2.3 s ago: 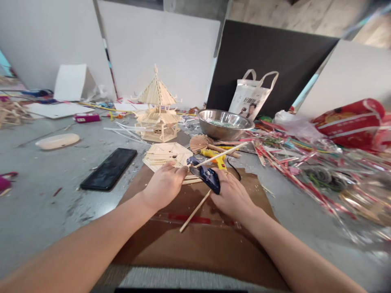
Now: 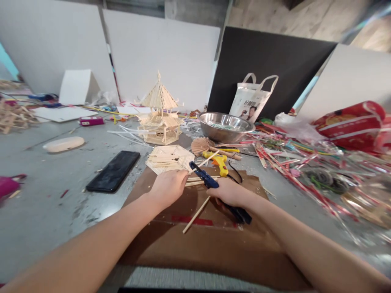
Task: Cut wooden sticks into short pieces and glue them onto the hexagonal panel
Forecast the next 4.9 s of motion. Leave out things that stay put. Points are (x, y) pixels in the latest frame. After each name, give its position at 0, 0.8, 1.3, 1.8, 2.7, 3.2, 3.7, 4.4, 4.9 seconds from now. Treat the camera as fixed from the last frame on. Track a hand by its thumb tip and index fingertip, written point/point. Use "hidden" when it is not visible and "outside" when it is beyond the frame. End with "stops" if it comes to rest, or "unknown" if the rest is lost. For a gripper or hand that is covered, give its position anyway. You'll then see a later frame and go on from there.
blue cutting shears: (209, 181) (206, 182) (206, 182) (207, 183) (212, 181) (249, 153) (241, 157) (217, 160) (199, 157)
short wooden stick piece: hidden hidden hidden hidden (180, 164) (174, 158) hidden hidden hidden
left hand: (187, 176)/(184, 180) (185, 177)/(182, 179) (186, 177)/(182, 179) (186, 177)/(182, 179) (186, 171)/(181, 180) (179, 161)/(177, 166) (167, 165)/(164, 169) (184, 177)/(186, 176) (186, 181)/(183, 185)
right hand: (210, 193)/(214, 197) (207, 195)/(211, 200) (207, 195)/(213, 201) (207, 196)/(213, 201) (207, 188)/(210, 195) (239, 161)/(232, 160) (237, 165)/(246, 157) (228, 173)/(224, 168) (208, 168)/(208, 162)

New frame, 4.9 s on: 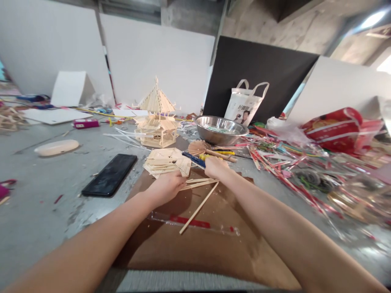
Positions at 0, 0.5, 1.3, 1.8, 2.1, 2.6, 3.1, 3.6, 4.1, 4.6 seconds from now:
blue cutting shears: (197, 160) (194, 162) (201, 163) (202, 167) (213, 158) (210, 161) (210, 161) (207, 160) (196, 170) (196, 171)
thin wooden stick: hidden hidden (192, 174) (192, 177) (195, 179) (197, 180) (196, 180) (183, 162) (189, 163) (192, 163)
left hand: (185, 183)/(182, 187) (184, 183)/(183, 186) (194, 176)/(193, 182) (193, 179)/(191, 187) (195, 187)/(192, 194) (195, 189)/(190, 197) (196, 189)/(192, 197) (184, 171)/(178, 182) (183, 173)/(181, 179) (183, 174)/(181, 179)
right hand: (206, 170)/(206, 165) (204, 169)/(203, 163) (193, 180)/(196, 176) (198, 181)/(198, 176) (205, 175)/(204, 171) (201, 178)/(202, 177) (200, 178)/(202, 177) (210, 174)/(211, 162) (205, 183)/(205, 170) (206, 184)/(206, 174)

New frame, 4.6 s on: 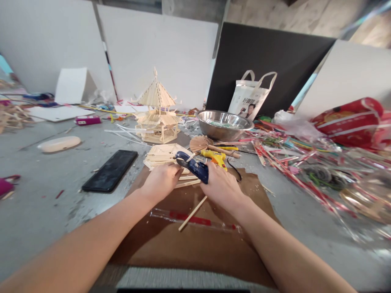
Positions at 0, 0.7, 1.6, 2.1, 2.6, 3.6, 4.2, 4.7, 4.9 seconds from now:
blue cutting shears: (195, 167) (195, 169) (198, 166) (203, 164) (207, 159) (230, 149) (221, 151) stops
thin wooden stick: (188, 183) (188, 183) (188, 183) (188, 183) (188, 183) (188, 183) (199, 177) (196, 167) (194, 165)
left hand: (181, 170)/(180, 175) (181, 173)/(177, 180) (181, 173)/(174, 182) (187, 170)/(182, 179) (167, 163)/(165, 164) (182, 184)/(178, 187) (174, 186)/(175, 190) (180, 181)/(175, 188) (187, 180)/(181, 188)
right hand: (206, 180)/(206, 170) (204, 181)/(205, 175) (204, 178)/(206, 177) (206, 174)/(212, 166) (212, 169)/(218, 164) (229, 160)/(234, 158) (223, 162)/(225, 155) (220, 161)/(222, 154) (215, 161)/(216, 157)

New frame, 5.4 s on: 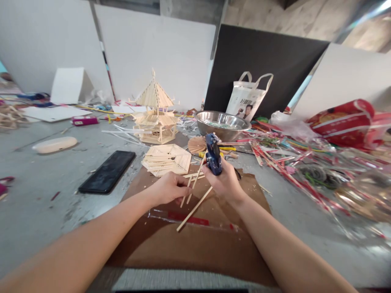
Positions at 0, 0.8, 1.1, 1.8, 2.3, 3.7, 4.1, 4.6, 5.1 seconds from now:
blue cutting shears: (213, 155) (215, 158) (214, 158) (214, 159) (211, 154) (191, 168) stops
thin wooden stick: (197, 176) (198, 163) (196, 165) (194, 160) (189, 157) (197, 150) (197, 150) (196, 150) (198, 140)
left hand: (193, 191)/(189, 197) (197, 188)/(195, 196) (198, 189)/(195, 197) (189, 183)/(186, 191) (189, 181)/(185, 190) (177, 172)/(176, 174) (176, 174)/(174, 179) stops
right hand: (204, 167)/(204, 165) (200, 170)/(200, 167) (198, 171)/(198, 168) (200, 171)/(200, 168) (207, 168)/(205, 161) (204, 181)/(203, 169) (202, 181)/(203, 173) (202, 181)/(202, 176) (201, 177)/(203, 176)

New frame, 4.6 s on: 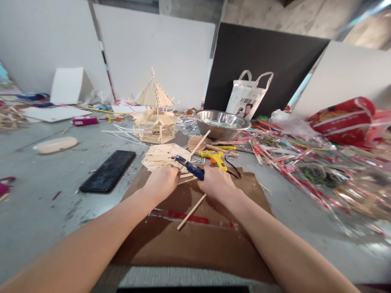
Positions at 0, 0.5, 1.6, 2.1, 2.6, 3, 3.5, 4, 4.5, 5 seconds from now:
blue cutting shears: (191, 168) (192, 166) (183, 182) (173, 201) (222, 150) (214, 157) (220, 155) (213, 160) stops
thin wooden stick: (195, 149) (197, 139) (201, 214) (201, 192) (202, 170) (195, 173) stops
short wooden stick piece: hidden hidden hidden (170, 167) (186, 180) (190, 184) (187, 188) (187, 189) hidden hidden
left hand: (178, 173)/(175, 179) (179, 172)/(176, 179) (176, 164)/(173, 172) (175, 161)/(173, 166) (191, 180)/(190, 184) (194, 184)/(191, 191) (191, 184)/(188, 193) (192, 185)/(188, 193) (194, 186)/(189, 193) (195, 186)/(189, 194)
right hand: (202, 179)/(202, 175) (201, 176)/(203, 175) (197, 197)/(193, 190) (192, 205)/(189, 200) (203, 165)/(204, 162) (196, 170)/(198, 165) (201, 168)/(202, 162) stops

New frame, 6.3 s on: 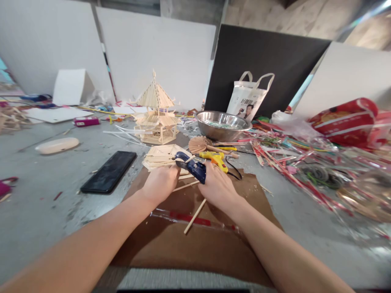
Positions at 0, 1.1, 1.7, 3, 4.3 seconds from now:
blue cutting shears: (193, 167) (193, 169) (193, 169) (207, 166) (211, 161)
left hand: (178, 171)/(176, 173) (178, 175)/(176, 180) (180, 175)/(177, 180) (169, 166)/(166, 170) (170, 166)/(170, 166)
right hand: (205, 181)/(203, 168) (200, 179)/(204, 175) (201, 179)/(203, 177) (214, 173)/(218, 162) (221, 170)/(220, 156)

